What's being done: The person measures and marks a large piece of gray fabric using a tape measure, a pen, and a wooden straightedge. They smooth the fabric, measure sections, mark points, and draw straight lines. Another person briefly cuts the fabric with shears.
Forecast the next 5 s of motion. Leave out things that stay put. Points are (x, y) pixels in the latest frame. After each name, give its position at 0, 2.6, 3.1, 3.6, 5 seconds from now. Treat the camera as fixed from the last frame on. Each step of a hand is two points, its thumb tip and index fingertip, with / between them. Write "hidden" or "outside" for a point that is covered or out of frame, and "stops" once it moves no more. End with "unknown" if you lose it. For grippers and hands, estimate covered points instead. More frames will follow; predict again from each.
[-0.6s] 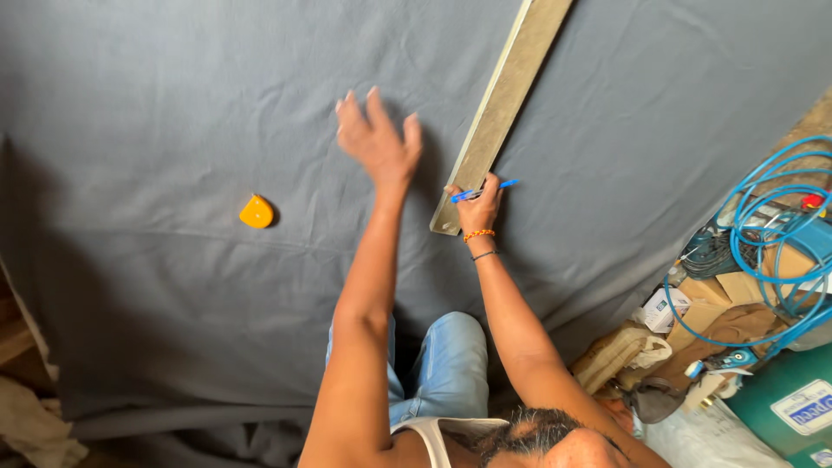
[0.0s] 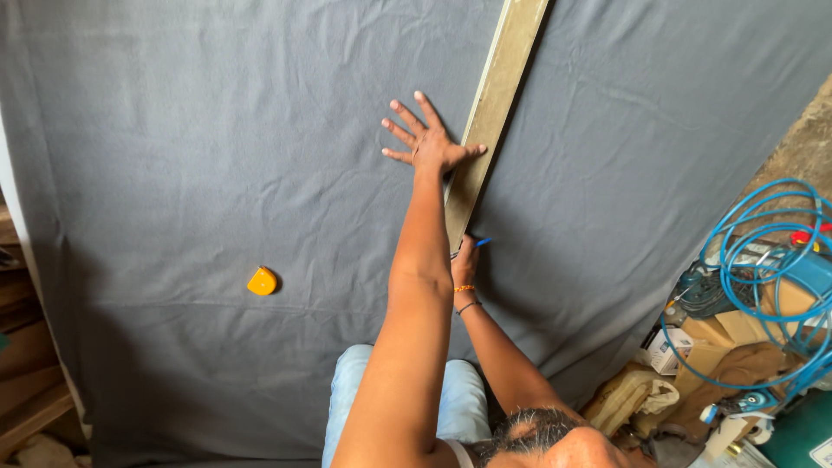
long wooden straightedge: (494, 114) (470, 198) (473, 208) (467, 243) (460, 244)
blue pen: (472, 247) hidden hidden (454, 233) (471, 256)
left hand: (485, 151)/(412, 95) (482, 165)/(444, 136) (486, 285)/(489, 251) (492, 289)/(491, 266) (329, 331)/(301, 315)

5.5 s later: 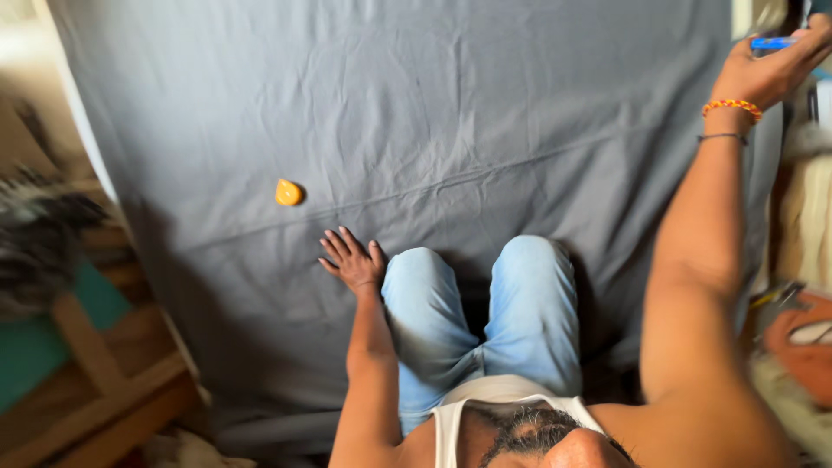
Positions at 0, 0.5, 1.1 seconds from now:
blue pen: (776, 43) (644, 273) (570, 259)
yellow-orange tape measure: (287, 192) (287, 192) (328, 215)
left hand: (374, 239)/(340, 225) (305, 202)/(277, 189) (313, 198)/(323, 198)
right hand: (741, 46)/(802, 11) (601, 278)/(622, 269) (560, 251)/(568, 252)

